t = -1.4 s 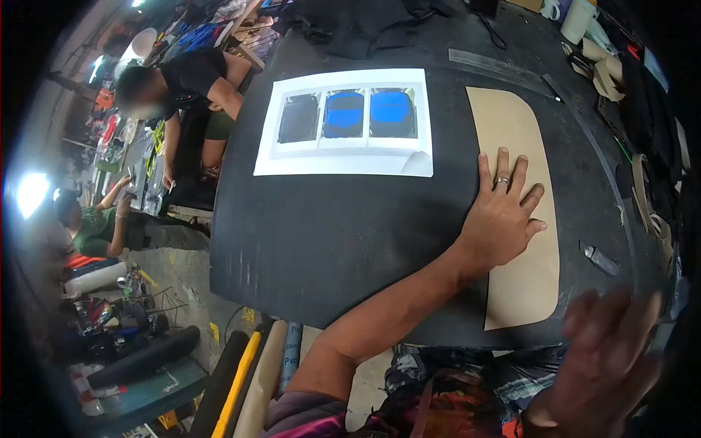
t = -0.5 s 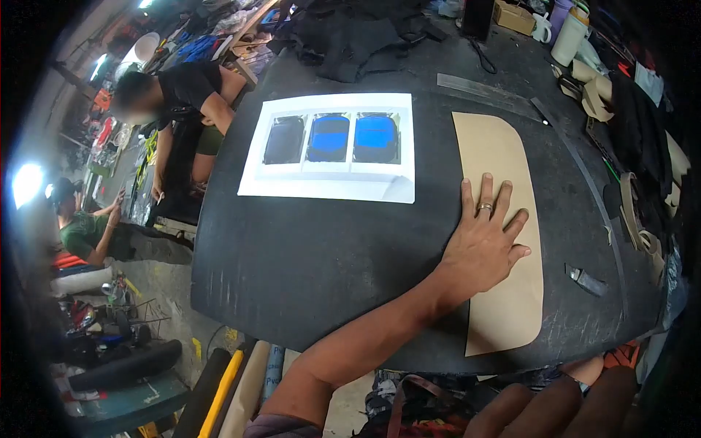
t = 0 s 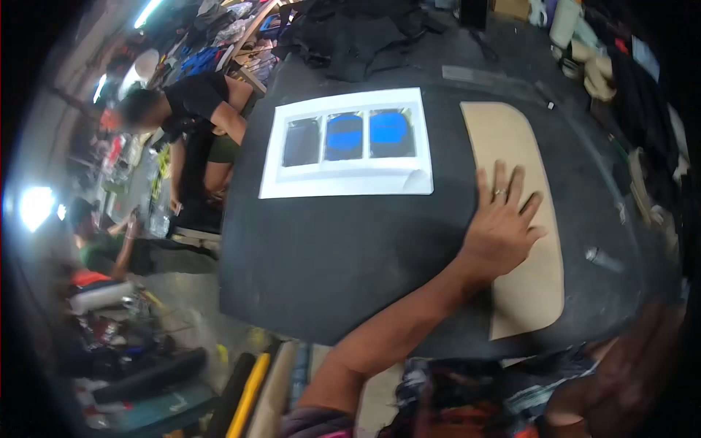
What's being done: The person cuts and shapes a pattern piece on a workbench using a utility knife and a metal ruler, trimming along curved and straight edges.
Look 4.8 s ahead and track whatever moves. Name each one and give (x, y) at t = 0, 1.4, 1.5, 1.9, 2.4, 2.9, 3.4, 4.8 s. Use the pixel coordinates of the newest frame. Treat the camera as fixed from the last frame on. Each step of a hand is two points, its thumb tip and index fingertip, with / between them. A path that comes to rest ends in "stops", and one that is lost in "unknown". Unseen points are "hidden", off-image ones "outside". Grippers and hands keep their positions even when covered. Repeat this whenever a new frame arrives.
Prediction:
tan cardboard pattern piece: (519, 214) (519, 214) (519, 214) (519, 214) (519, 214) (519, 214) (519, 214) (517, 193)

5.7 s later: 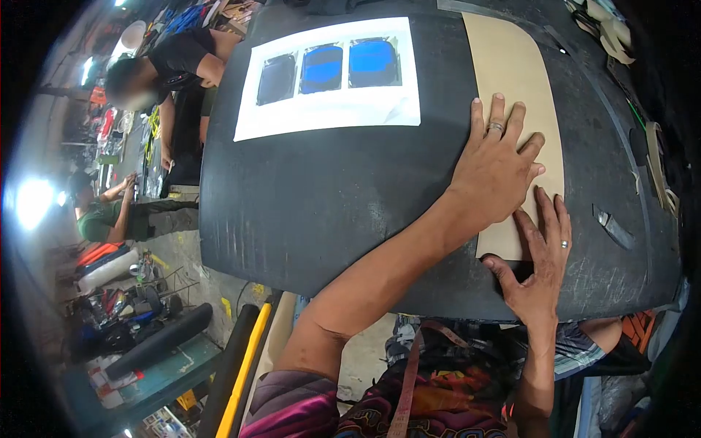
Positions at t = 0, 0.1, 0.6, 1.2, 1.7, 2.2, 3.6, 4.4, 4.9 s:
left hand: (540, 168)/(539, 135) (540, 168)/(538, 135) (540, 169)/(538, 135) (541, 169)/(539, 135) (540, 168)/(539, 135) (540, 169)/(538, 135) (541, 196)/(548, 150) (551, 221)/(554, 169) (551, 200)/(548, 159)
right hand: (489, 261)/(516, 211) (490, 261)/(517, 210) (488, 260)/(518, 210) (491, 258)/(516, 211) (491, 259)/(516, 212) (491, 258)/(516, 211) (565, 278)/(570, 265) (606, 242)/(615, 222) (611, 245)/(618, 227)

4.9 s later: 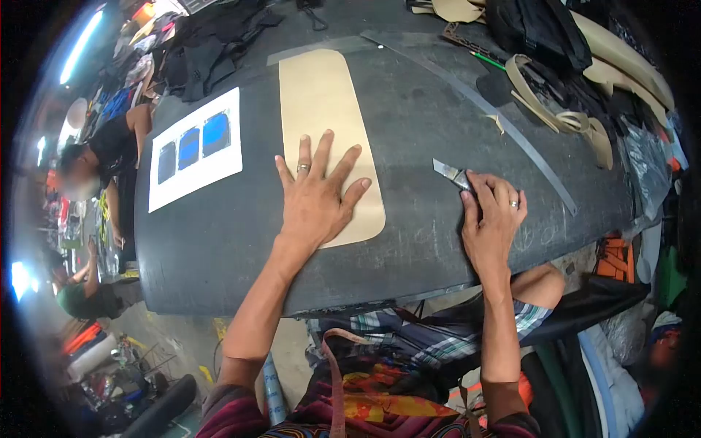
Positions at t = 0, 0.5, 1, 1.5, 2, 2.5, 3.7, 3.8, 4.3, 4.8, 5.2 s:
long metal ruler: (486, 106) (486, 106) (480, 101) (493, 107) (459, 174) (387, 183) (374, 193) (374, 193) (372, 189) (372, 184) (378, 186)
left hand: (365, 183)/(354, 150) (377, 191)/(366, 152) (389, 214)/(367, 156) (380, 207)/(365, 159) (368, 192)/(366, 160) (357, 186)/(349, 152) (367, 185)/(355, 149) (366, 180)/(356, 143) (362, 157)/(346, 118) (345, 106)/(330, 80) (361, 147)/(350, 107)
right hand: (469, 195)/(471, 174) (468, 198)/(472, 177) (556, 192)/(566, 180) (559, 198)/(567, 204) (483, 282)/(482, 253) (419, 316)/(424, 298) (408, 334)/(413, 305) (408, 334)/(413, 304) (408, 335)/(414, 302) stops

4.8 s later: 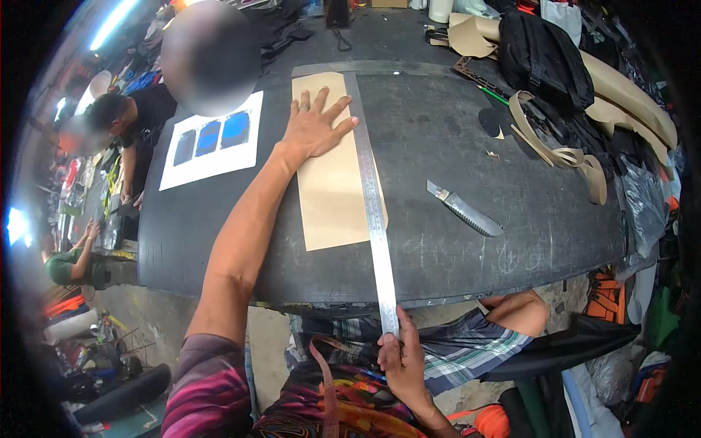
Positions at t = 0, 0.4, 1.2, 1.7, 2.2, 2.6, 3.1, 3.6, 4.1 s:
gray utility knife: (466, 209) (466, 209) (466, 209) (466, 209) (466, 209) (464, 201) (399, 200) (393, 222) (402, 266)
left hand: (356, 122)/(346, 97) (365, 161)/(360, 124) unknown
right hand: (389, 339)/(398, 309) (391, 339)/(400, 310) (392, 338)/(401, 310) (394, 338)/(402, 309) (442, 309)/(463, 282) (461, 209)/(467, 188) (398, 209)/(405, 184) (393, 227)/(398, 200) (406, 290)/(411, 245)

